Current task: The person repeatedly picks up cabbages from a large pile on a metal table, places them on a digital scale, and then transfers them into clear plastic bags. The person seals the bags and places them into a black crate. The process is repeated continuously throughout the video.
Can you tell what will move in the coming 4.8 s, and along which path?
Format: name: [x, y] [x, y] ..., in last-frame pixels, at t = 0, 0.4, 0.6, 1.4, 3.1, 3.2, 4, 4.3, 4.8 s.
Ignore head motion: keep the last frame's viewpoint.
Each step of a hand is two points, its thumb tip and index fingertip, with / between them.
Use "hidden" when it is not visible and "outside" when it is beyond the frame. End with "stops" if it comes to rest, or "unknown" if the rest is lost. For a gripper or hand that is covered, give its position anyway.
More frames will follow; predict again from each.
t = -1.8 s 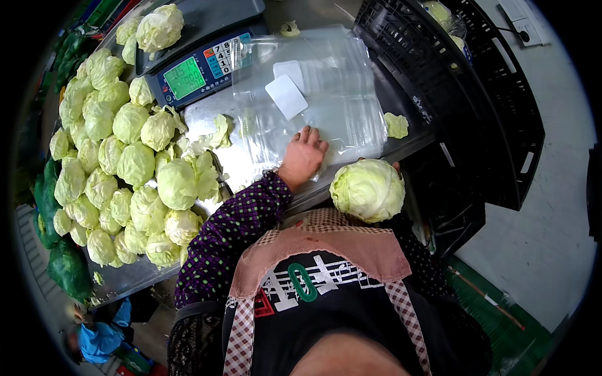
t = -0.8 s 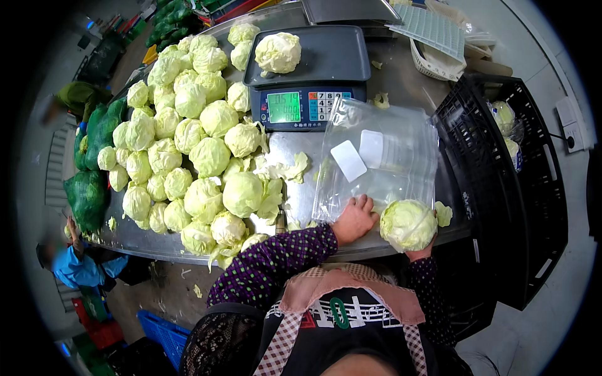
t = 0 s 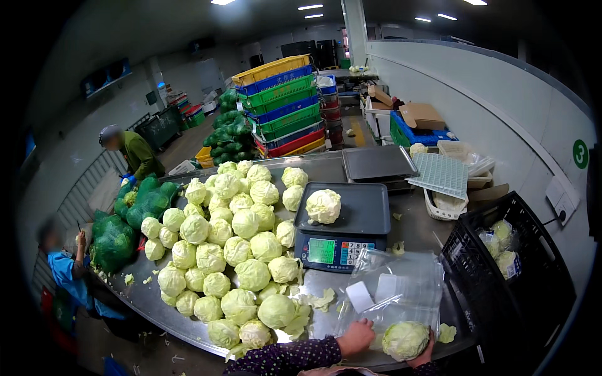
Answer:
pale green cabbage: [405, 340] [399, 348] [398, 346] [357, 317] [303, 348] [305, 347] [327, 351] stops
clear plastic bag with label: [381, 301] [382, 304] [386, 310] [357, 298] [301, 345] [303, 345] [330, 356] [327, 355] [335, 349]
left hand: [366, 337]/[370, 333] [375, 349]/[390, 323] [377, 357]/[400, 328] [332, 320]/[347, 303] [272, 358]/[281, 333] [273, 357]/[281, 330] outside/[318, 355] outside/[312, 352] [303, 351]/[302, 345]
right hand: [433, 330]/[411, 324] [423, 329]/[404, 329] [423, 345]/[424, 333] [368, 304]/[373, 303] [343, 341]/[343, 341] [347, 341]/[346, 341] [387, 344]/[394, 336] [381, 334]/[387, 325] [388, 334]/[393, 329]

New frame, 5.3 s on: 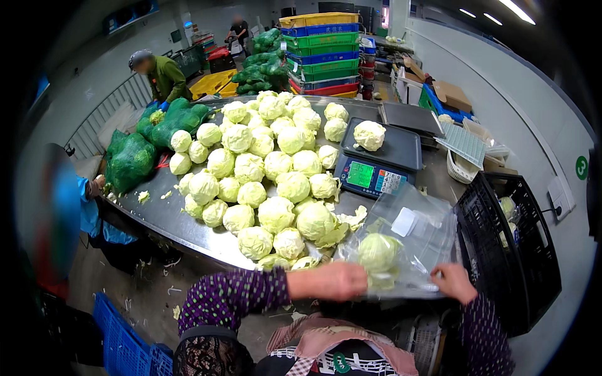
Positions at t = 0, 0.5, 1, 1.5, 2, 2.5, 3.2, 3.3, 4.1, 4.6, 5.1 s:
pale green cabbage: [378, 253] [378, 263] [364, 265] [369, 266] [371, 275] [373, 251] [509, 238] [514, 234] hidden hidden hidden
clear plastic bag with label: [386, 263] [377, 279] [369, 289] [367, 267] [371, 275] [375, 250] [511, 241] [515, 234] hidden hidden hidden
whitish cabbage: [370, 135] [370, 135] [370, 135] [370, 135] [370, 135] [370, 135] [370, 135] [370, 135] [410, 164] [439, 291] [393, 290]
clear plastic bag with label: hidden hidden hidden hidden hidden [416, 233] [416, 233] [416, 233] [391, 245] [410, 231] [412, 233]
left hand: [355, 288]/[358, 284] [346, 321]/[346, 316] [330, 307]/[332, 263] [333, 252]/[345, 263] [342, 256]/[343, 268] [351, 242]/[360, 244] [441, 256]/[438, 253] [420, 260]/[419, 247] [389, 271]/[391, 265] [387, 266]/[392, 257] [388, 259]/[391, 253]
right hand: [432, 277]/[437, 271] [363, 337]/[372, 334] [417, 316]/[425, 297] [404, 280]/[401, 273] [404, 263]/[404, 266] [401, 252]/[411, 235] [522, 253]/[511, 259] [519, 240]/[521, 242] [432, 159]/[416, 160] [465, 280]/[438, 267] [421, 269]/[395, 269]

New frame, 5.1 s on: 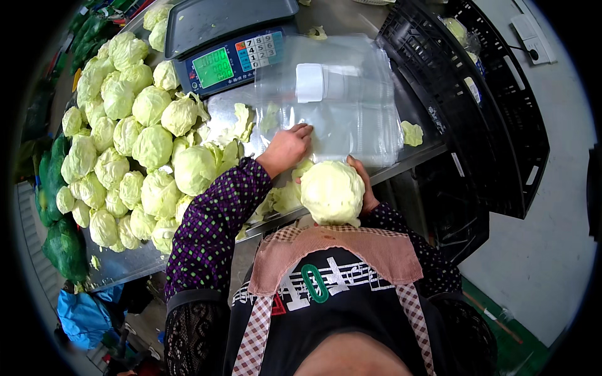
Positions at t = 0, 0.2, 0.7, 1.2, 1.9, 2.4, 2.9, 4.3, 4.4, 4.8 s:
whitish cabbage: [332, 193] [350, 170] [361, 150] [308, 118] [291, 154] [306, 201] [298, 206] [300, 169] [300, 169] [308, 185]
clear plastic bag with label: [322, 99] [321, 102] [313, 101] [316, 109] [322, 165] [320, 226] [322, 230] [300, 177] [302, 177] [307, 192]
left hand: [306, 148]/[307, 139] [312, 133]/[314, 127] [333, 157]/[343, 121] [341, 175]/[355, 148] [275, 190]/[260, 179] [302, 266]/[302, 270] [298, 258]/[279, 267] [230, 137]/[242, 155] [229, 140]/[241, 158] [280, 187]/[275, 178]
right hand: [355, 154]/[320, 164] [375, 138]/[336, 144] [387, 127]/[362, 121] [374, 101]/[379, 88] [398, 123]/[402, 125] [336, 265]/[331, 254] [418, 292]/[420, 287] [320, 129]/[329, 98] [316, 131]/[323, 103] [334, 176]/[332, 167]

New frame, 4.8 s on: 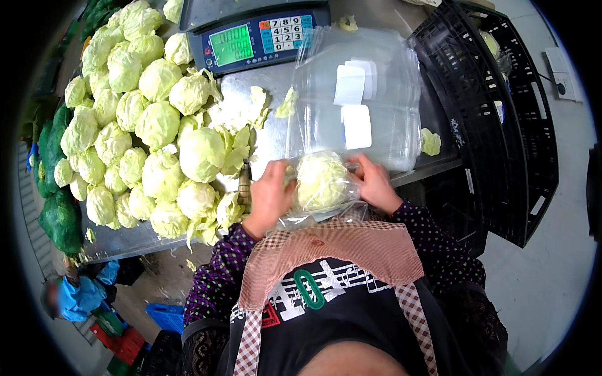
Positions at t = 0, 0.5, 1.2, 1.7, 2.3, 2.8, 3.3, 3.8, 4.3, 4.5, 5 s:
whitish cabbage: [322, 181] [341, 120] [540, 98] [514, 78] [514, 72] stops
clear plastic bag with label: [320, 188] [339, 120] [537, 89] [513, 78] [513, 72] stops
clear plastic bag with label: [343, 122] [315, 181] [309, 167] [300, 73] [303, 28] [384, 89] [338, 91] stops
pale green cabbage: [101, 204] [101, 204] [101, 204] [101, 204] [101, 204] [101, 204] [101, 204] [101, 204] [101, 204] [101, 204] [102, 153]
left hand: [292, 180]/[288, 170] [299, 141]/[299, 123] [280, 167]/[279, 172] [264, 103]/[266, 111] [244, 89]/[244, 84] [313, 185]/[320, 171] [244, 209]/[230, 189] [218, 209]/[193, 196] [191, 209]/[153, 209] [120, 194]/[93, 215] [112, 156]/[86, 165]
right hand: [349, 175]/[349, 165] [376, 113]/[356, 90] [558, 115]/[542, 94] [519, 92]/[511, 95] [365, 39]/[368, 39] [419, 142]/[418, 145] [296, 140]/[296, 112] [253, 189]/[242, 183] [245, 200]/[241, 179] [238, 204]/[230, 183] [231, 175]/[229, 160]

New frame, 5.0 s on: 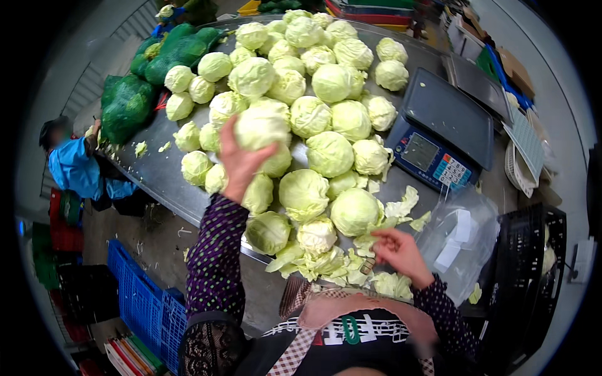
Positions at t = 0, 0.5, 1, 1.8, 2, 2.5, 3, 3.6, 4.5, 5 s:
pale green cabbage: [262, 129] [437, 113] [428, 100] [470, 182] [469, 262] [452, 264] [417, 273] [427, 289] [431, 325] [432, 331]
pale green cabbage: [331, 83] [331, 83] [326, 82] [442, 94] [459, 98] [459, 98] [459, 98] [432, 92] [344, 119] [344, 119]
pale green cabbage: [350, 120] [350, 120] [350, 120] [350, 120] [350, 120] [349, 118] [476, 124] [475, 131] stops
left hand: [273, 143]/[235, 119] [445, 136]/[455, 101] [338, 83]/[308, 63] [434, 119]/[443, 83] [398, 112]/[387, 72] [353, 131]/[342, 93] [470, 142]/[474, 95] [438, 102]/[419, 69] [429, 272]/[445, 256] [433, 265]/[443, 249]
right hand: [372, 251]/[370, 238] [392, 270]/[392, 259] [421, 231]/[421, 219] [501, 184]/[483, 167] [497, 261]/[481, 235] [488, 267]/[464, 231] [455, 262]/[420, 242] [457, 285]/[437, 263] [461, 321]/[444, 300] [460, 328]/[447, 311]

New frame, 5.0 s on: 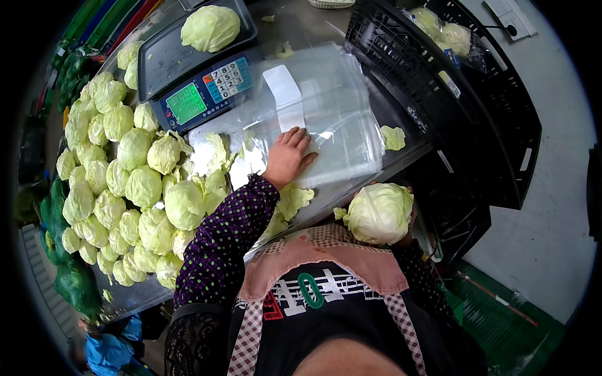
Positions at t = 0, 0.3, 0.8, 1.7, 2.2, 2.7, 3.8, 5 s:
clear plastic bag with label: [301, 113] [308, 111] [298, 109] [299, 105] [294, 116] [323, 145] [327, 162] [326, 205]
pale green cabbage: [379, 213] [368, 200] [341, 147] [349, 144] [358, 151] [358, 161] [295, 167] [309, 195]
left hand: [314, 158]/[308, 135] [306, 149]/[303, 135] [296, 131]/[294, 131] [309, 149]/[306, 147] [330, 170]/[330, 127] [350, 182]/[366, 134] [286, 219]/[280, 216] [312, 249]/[293, 210]
right hand: [406, 190]/[373, 185] [396, 172]/[359, 171] [369, 130]/[344, 126] [373, 121]/[343, 121] [378, 117]/[347, 117] [380, 161]/[381, 147] [390, 149]/[391, 146] [362, 197]/[357, 178]

